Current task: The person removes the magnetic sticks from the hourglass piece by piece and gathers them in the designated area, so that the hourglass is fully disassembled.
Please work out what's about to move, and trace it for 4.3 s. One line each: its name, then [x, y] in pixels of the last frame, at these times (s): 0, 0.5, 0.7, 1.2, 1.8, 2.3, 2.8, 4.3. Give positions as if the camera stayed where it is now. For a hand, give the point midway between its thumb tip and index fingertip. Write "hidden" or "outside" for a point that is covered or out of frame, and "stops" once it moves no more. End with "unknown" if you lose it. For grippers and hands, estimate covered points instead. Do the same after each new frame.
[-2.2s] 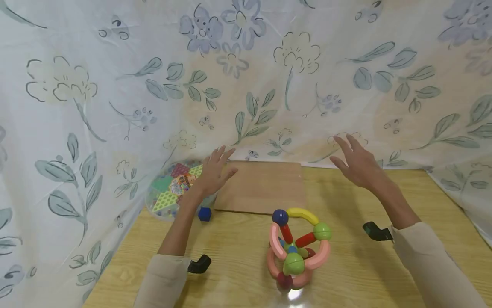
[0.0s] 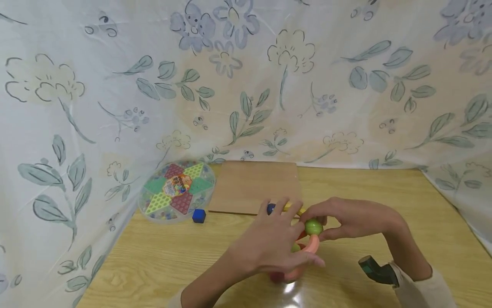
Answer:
magnetic stick hourglass structure: [292, 250] [292, 250] [292, 250] [292, 250] [292, 250] [292, 250] [292, 250] [285, 234]
left hand: [317, 247] [320, 250] [312, 252] [310, 250] [311, 252] [316, 253] [263, 210] [294, 232]

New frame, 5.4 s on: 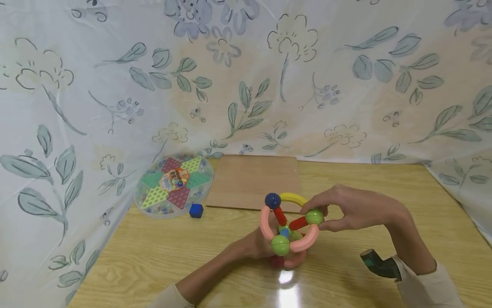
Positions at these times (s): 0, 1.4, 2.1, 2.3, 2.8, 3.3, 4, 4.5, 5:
green magnetic ball: [314, 216] [313, 217] [313, 215] [313, 215] [314, 216] [315, 217] [316, 214] [324, 210] [336, 201]
left hand: [298, 252] [289, 214] [294, 214] stops
right hand: [311, 225] [309, 225] [311, 223] [312, 223] [313, 224] [315, 226] [316, 225] [324, 222] [334, 210]

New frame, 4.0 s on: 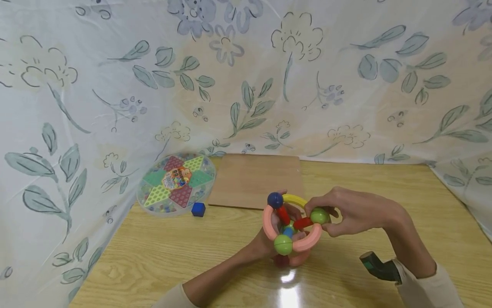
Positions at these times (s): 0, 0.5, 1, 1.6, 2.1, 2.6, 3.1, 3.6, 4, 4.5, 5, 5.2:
green magnetic ball: [320, 216] [329, 212] [342, 203] [351, 159] [351, 157] [348, 163] stops
left hand: [298, 213] [297, 213] [297, 212] [297, 213] [297, 213] [297, 214] [297, 214] [298, 214] [298, 214] [298, 214] [298, 215] [301, 223]
right hand: [319, 227] [327, 223] [337, 212] [349, 163] [351, 159] [350, 163] [350, 162] [348, 158] [330, 176] [307, 207] [299, 215] [301, 210]

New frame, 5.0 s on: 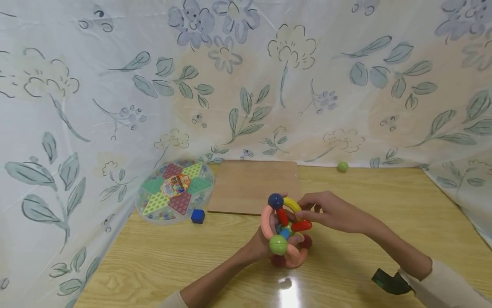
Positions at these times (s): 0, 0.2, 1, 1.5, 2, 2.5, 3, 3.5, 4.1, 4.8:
yellow curved magnetic stick: [293, 204] [295, 200] [315, 178] [343, 184] [336, 191] stops
pink curved magnetic stick: [294, 252] [294, 252] [294, 252] [294, 252] [294, 252] [294, 252] [294, 252] [294, 252] [296, 251] [309, 258]
left hand: [298, 216] [300, 225] [300, 229] stops
right hand: [299, 216] [300, 212] [323, 186] [342, 189] [340, 196] [341, 196] [328, 209] [306, 264] [298, 267] [319, 269]

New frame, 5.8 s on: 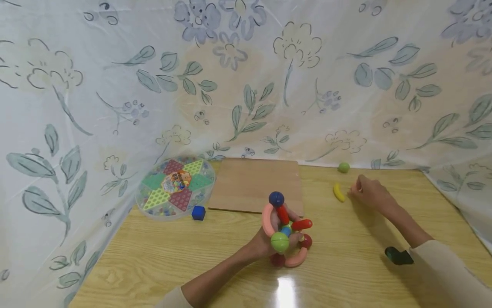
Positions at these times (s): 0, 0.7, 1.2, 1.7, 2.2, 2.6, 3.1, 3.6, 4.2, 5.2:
dark blue magnetic ball: [276, 199] [276, 199] [276, 199] [276, 199] [276, 199] [279, 198] [284, 193] [282, 193] [282, 186] [347, 158]
left hand: [301, 228] [300, 227] [300, 227] [300, 227] [304, 227] [302, 221] [292, 215] [291, 216] stops
right hand: [357, 191] [350, 196] [345, 194] [321, 187] [280, 198] [275, 205] [281, 200] [281, 198] [281, 190] [346, 157]

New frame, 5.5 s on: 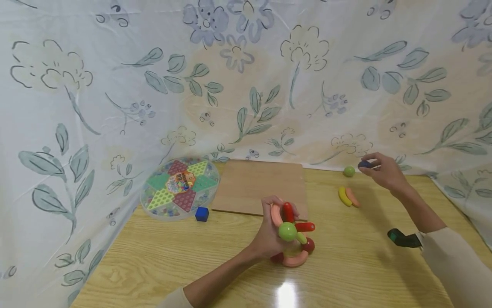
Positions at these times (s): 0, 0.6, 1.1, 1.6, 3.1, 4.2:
dark blue magnetic ball: [364, 166] [364, 173] [359, 172] [360, 172] [368, 178] [359, 170]
right hand: [364, 164] [366, 173] [366, 172] [368, 173] [374, 176] [364, 170]

